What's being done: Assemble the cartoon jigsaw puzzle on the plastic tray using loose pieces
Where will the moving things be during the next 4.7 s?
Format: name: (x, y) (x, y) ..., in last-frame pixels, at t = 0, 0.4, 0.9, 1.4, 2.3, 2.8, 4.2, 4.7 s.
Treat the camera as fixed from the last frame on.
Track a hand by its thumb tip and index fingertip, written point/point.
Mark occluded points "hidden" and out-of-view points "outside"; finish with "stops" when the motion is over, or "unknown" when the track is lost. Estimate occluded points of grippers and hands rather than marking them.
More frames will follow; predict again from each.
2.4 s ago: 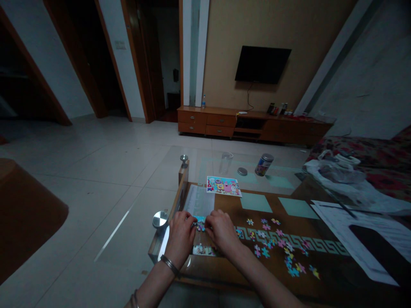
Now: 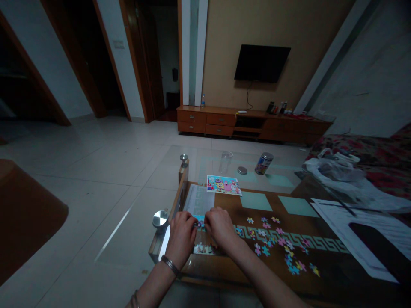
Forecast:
left hand: (194, 226)/(199, 225) (194, 226)/(199, 225) (193, 228)/(199, 226) (213, 256)/(214, 234) (215, 256)/(212, 235) (217, 265)/(213, 236) (216, 262)/(212, 233) (209, 248)/(209, 238)
right hand: (208, 221)/(207, 224) (208, 221)/(206, 224) (210, 221)/(208, 223) (208, 217)/(204, 213) (208, 218)/(204, 217) stops

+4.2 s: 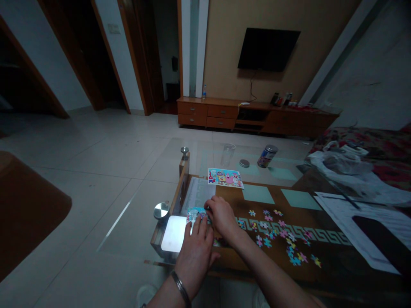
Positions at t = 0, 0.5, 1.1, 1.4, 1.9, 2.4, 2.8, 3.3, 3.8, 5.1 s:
blue and purple jigsaw piece: hidden hidden (204, 218) (204, 217) (204, 218) (203, 218) (204, 219) (204, 218) (202, 221) (250, 250)
left hand: (218, 253)/(213, 225) (211, 240)/(211, 230) (197, 224)/(200, 220) (197, 222)/(202, 215) (192, 219)/(202, 213) (194, 220)/(202, 215) (194, 220)/(202, 215) (191, 218)/(202, 214) (192, 220)/(202, 214) (208, 237)/(217, 231)
right hand: (209, 210)/(206, 209) (209, 210)/(206, 210) (209, 209)/(206, 209) (211, 213)/(207, 213) (210, 217)/(207, 216) (206, 219)/(206, 216) (206, 218)/(205, 216) (210, 216)/(206, 217) (206, 223)/(206, 219) (278, 236)/(274, 237)

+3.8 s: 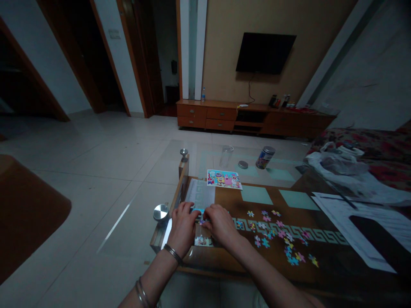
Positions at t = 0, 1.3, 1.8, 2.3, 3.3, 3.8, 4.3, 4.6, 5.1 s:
blue and purple jigsaw piece: (202, 222) (250, 251) (250, 251) (250, 251) (250, 251) (250, 251) (250, 251) hidden hidden
light blue jigsaw piece: hidden hidden hidden hidden hidden hidden (271, 265) (255, 273) (246, 265)
left hand: (192, 221)/(202, 215) (208, 237)/(216, 232) unknown
right hand: (206, 224)/(206, 220) (277, 237)/(273, 238) (313, 246)/(307, 246) (293, 251)/(291, 249) (253, 228)/(249, 228) (235, 243)/(230, 243) (268, 255)/(267, 260) (257, 263)/(254, 263) (248, 257)/(244, 256)

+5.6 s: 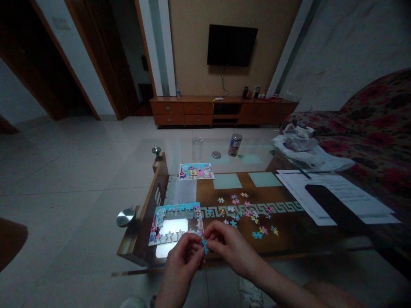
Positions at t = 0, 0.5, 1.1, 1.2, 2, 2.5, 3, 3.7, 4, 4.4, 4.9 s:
light blue jigsaw piece: (205, 246) (198, 238) (176, 208) (175, 209) (175, 212) (175, 212) hidden hidden hidden hidden hidden
left hand: (206, 247)/(202, 245) (198, 237)/(192, 239) (168, 210)/(170, 206) (165, 210)/(169, 205) (165, 217)/(174, 209) (164, 217)/(174, 209) (166, 217)/(172, 211) (164, 210)/(166, 205) stops
right hand: (208, 246)/(206, 243) (205, 245)/(197, 238) unknown

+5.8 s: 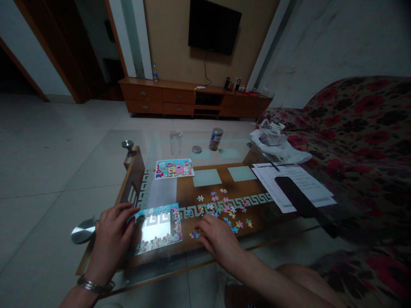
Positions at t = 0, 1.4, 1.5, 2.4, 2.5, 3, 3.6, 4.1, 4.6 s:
blue and purple jigsaw piece: (195, 234) (195, 253) (195, 262) (144, 222) (143, 220) (143, 218) (146, 217) hidden hidden
left hand: (134, 217)/(138, 211) (126, 217)/(134, 210) (124, 217)/(133, 210) (127, 213)/(136, 208) (128, 213)/(137, 208) (133, 216)/(141, 211) (135, 217)/(144, 213) (133, 227)/(148, 217) (136, 227)/(148, 217)
right hand: (203, 237)/(197, 235) (197, 263)/(191, 248) (199, 264)/(190, 255) (142, 226)/(148, 227) (141, 222)/(146, 224) (143, 220)/(145, 221) (151, 213)/(149, 213) (154, 210)/(148, 207) (151, 209)/(148, 209)

